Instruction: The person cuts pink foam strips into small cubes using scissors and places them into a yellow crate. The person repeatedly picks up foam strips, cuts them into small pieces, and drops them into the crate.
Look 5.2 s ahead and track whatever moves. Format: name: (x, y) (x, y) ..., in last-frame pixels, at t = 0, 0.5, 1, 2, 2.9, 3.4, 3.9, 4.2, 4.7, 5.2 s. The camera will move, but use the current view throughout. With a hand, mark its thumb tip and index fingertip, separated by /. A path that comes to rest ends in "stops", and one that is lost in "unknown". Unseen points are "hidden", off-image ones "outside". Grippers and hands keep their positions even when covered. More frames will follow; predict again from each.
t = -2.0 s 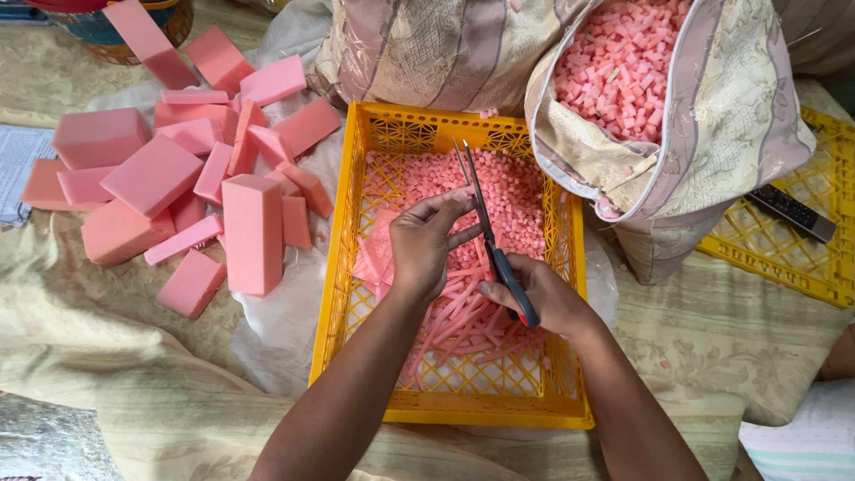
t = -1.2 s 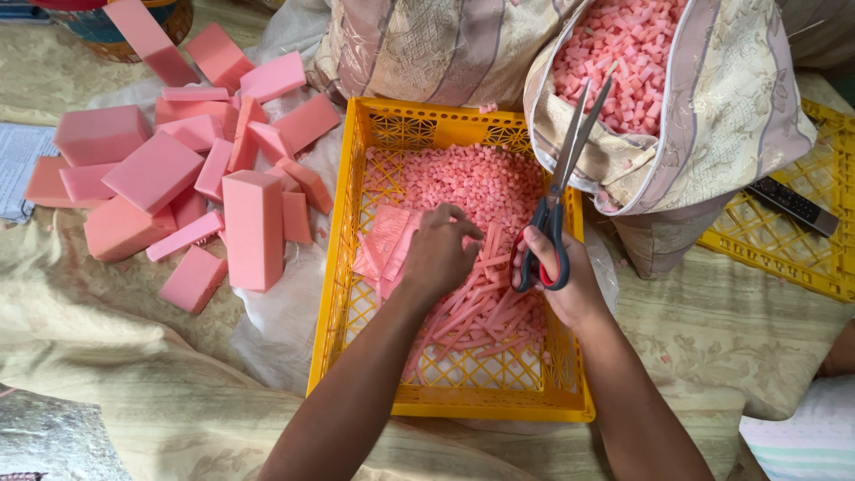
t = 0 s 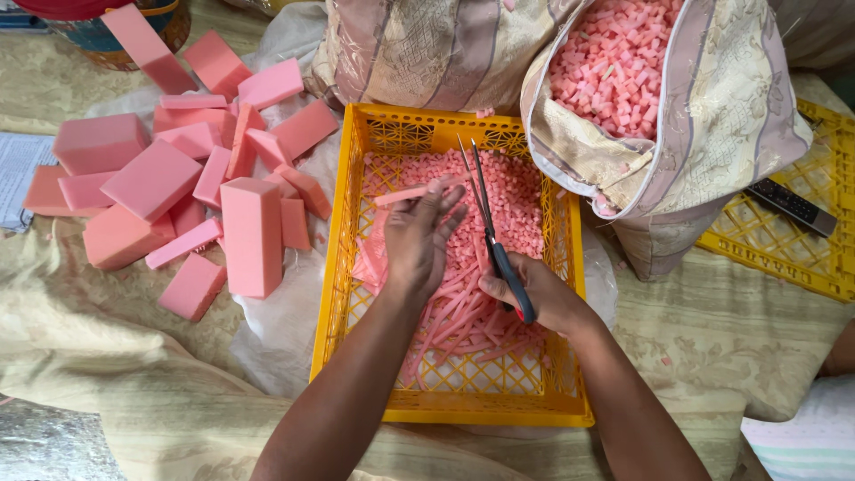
pink foam strip: (419, 191) (424, 197) (426, 199) (419, 204) (430, 203) (430, 206) (440, 197) stops
left hand: (432, 191)/(434, 186) (442, 197)/(440, 192) (442, 198)/(438, 195) (440, 200)/(441, 198) (448, 200)/(453, 191) (451, 202)/(455, 192) (445, 202)/(449, 196) (439, 200)/(442, 196) (441, 201)/(446, 198) (444, 201)/(450, 196)

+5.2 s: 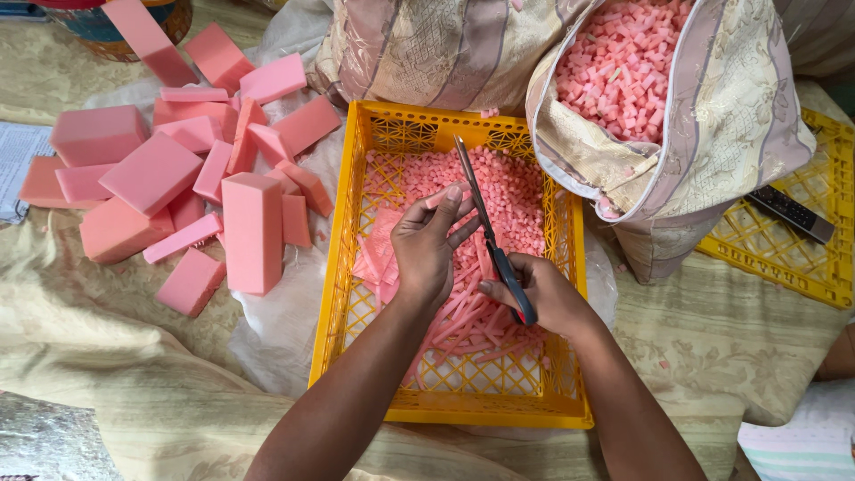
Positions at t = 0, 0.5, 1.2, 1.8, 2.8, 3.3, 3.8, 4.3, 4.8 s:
dark-handled scissors: (489, 235) (489, 240) (491, 235) (490, 234) (489, 235) (486, 235) (499, 227) (541, 200) (532, 202)
pink foam strip: (445, 196) (448, 198) (458, 190) (459, 193) (462, 199) (464, 202) hidden hidden hidden
left hand: (450, 197)/(456, 193) (453, 200)/(458, 192) (445, 199)/(449, 194) (447, 199)/(454, 194) (452, 199)/(461, 194) (453, 199)/(462, 195) (458, 198)/(462, 210) (496, 268)/(498, 257) (493, 271)/(484, 270)
right hand: (481, 286)/(496, 289) (483, 290)/(490, 289) (484, 284)/(496, 287) (484, 287)/(505, 292) (483, 288)/(503, 294) (482, 289)/(502, 294) (491, 275)/(492, 273) (519, 244)/(523, 254) (511, 247)/(526, 261)

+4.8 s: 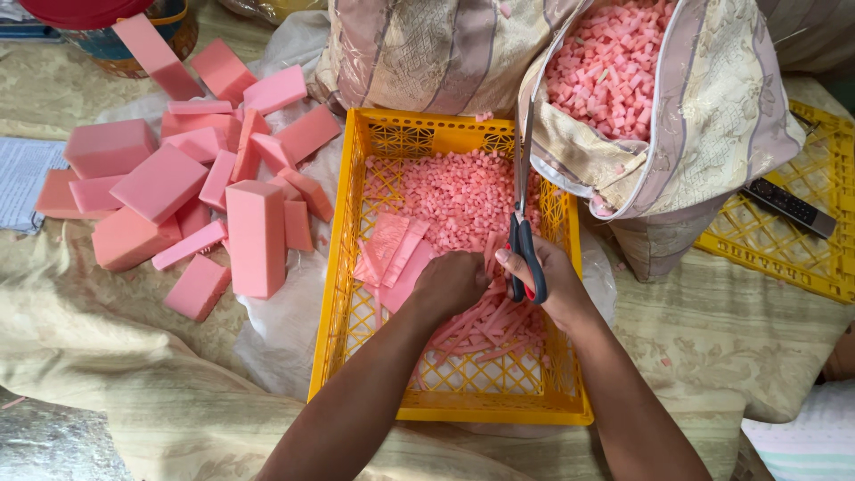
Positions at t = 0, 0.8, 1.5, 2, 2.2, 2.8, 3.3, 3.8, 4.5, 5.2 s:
dark-handled scissors: (520, 207) (517, 218) (485, 244) stops
pink foam strip: hidden hidden (426, 205) (429, 210) (431, 211) (433, 213) (434, 204) (437, 206) (443, 206) (447, 206)
left hand: (485, 276)/(477, 276) (488, 250)/(466, 208) (439, 205)/(446, 196) (444, 207)/(452, 198) (447, 208)/(454, 197) (453, 209)/(454, 205) (440, 204)/(444, 200) (444, 205)/(450, 202) (451, 208)/(454, 204) (451, 209)/(455, 206)
right hand: (500, 251)/(516, 265) (499, 261)/(512, 274) (478, 293)/(485, 290) (476, 292)/(496, 295) stops

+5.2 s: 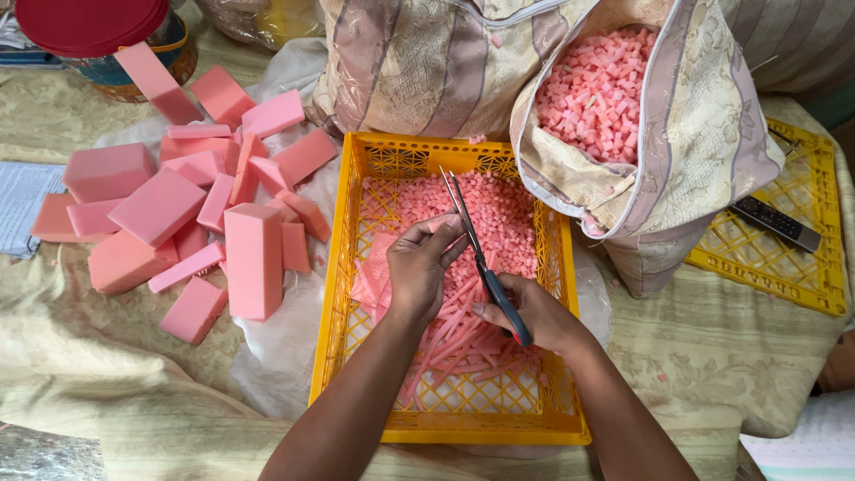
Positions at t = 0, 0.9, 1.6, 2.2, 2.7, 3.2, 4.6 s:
dark-handled scissors: (480, 258) (483, 254) (481, 256) (481, 257) (481, 258) (497, 241) (491, 243)
left hand: (448, 225)/(453, 221) (441, 220)/(444, 219) (443, 219)/(451, 214) (445, 221)/(452, 217) (445, 220)/(455, 218) (439, 217)/(450, 225) (400, 196)/(394, 188)
right hand: (476, 310)/(489, 309) (479, 306)/(487, 303) (481, 309)/(492, 308) (482, 312)/(491, 309) (481, 311)/(491, 308) (489, 288)/(493, 297) (482, 287)/(482, 291)

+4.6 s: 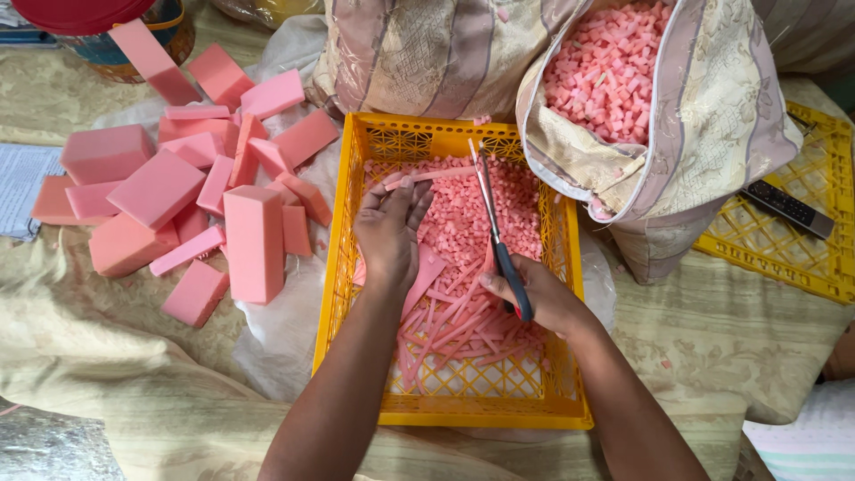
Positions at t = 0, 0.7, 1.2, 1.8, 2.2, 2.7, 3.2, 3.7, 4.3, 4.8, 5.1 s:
dark-handled scissors: (496, 234) (489, 234) (486, 240) stops
pink foam strip: (430, 175) (434, 201) (428, 208) (430, 212) (430, 215) (429, 212) (432, 211) (432, 216) (435, 207) stops
left hand: (403, 186)/(397, 177) (454, 203)/(455, 187) (447, 204)/(456, 198) (450, 207)/(458, 198) (455, 208)/(460, 199) (456, 207)/(459, 196) (449, 207)/(457, 199) (453, 208)/(459, 202) stops
right hand: (486, 279)/(486, 283) (484, 282)/(487, 282) (479, 289)/(489, 289) (478, 291)/(492, 293) (478, 293)/(488, 292) (479, 292)/(489, 292) (480, 294)/(488, 292) (481, 297)/(492, 294) (486, 288)/(488, 287) (484, 289)/(487, 288) (479, 297)/(489, 295)

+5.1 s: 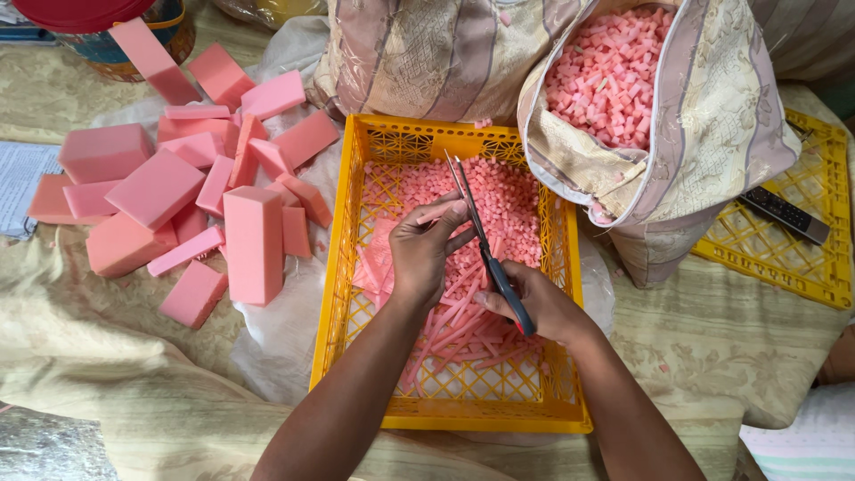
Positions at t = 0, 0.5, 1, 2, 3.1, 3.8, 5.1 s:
pink foam strip: (441, 211) (446, 205) (447, 206) (450, 208) (454, 208) (458, 199) (459, 207)

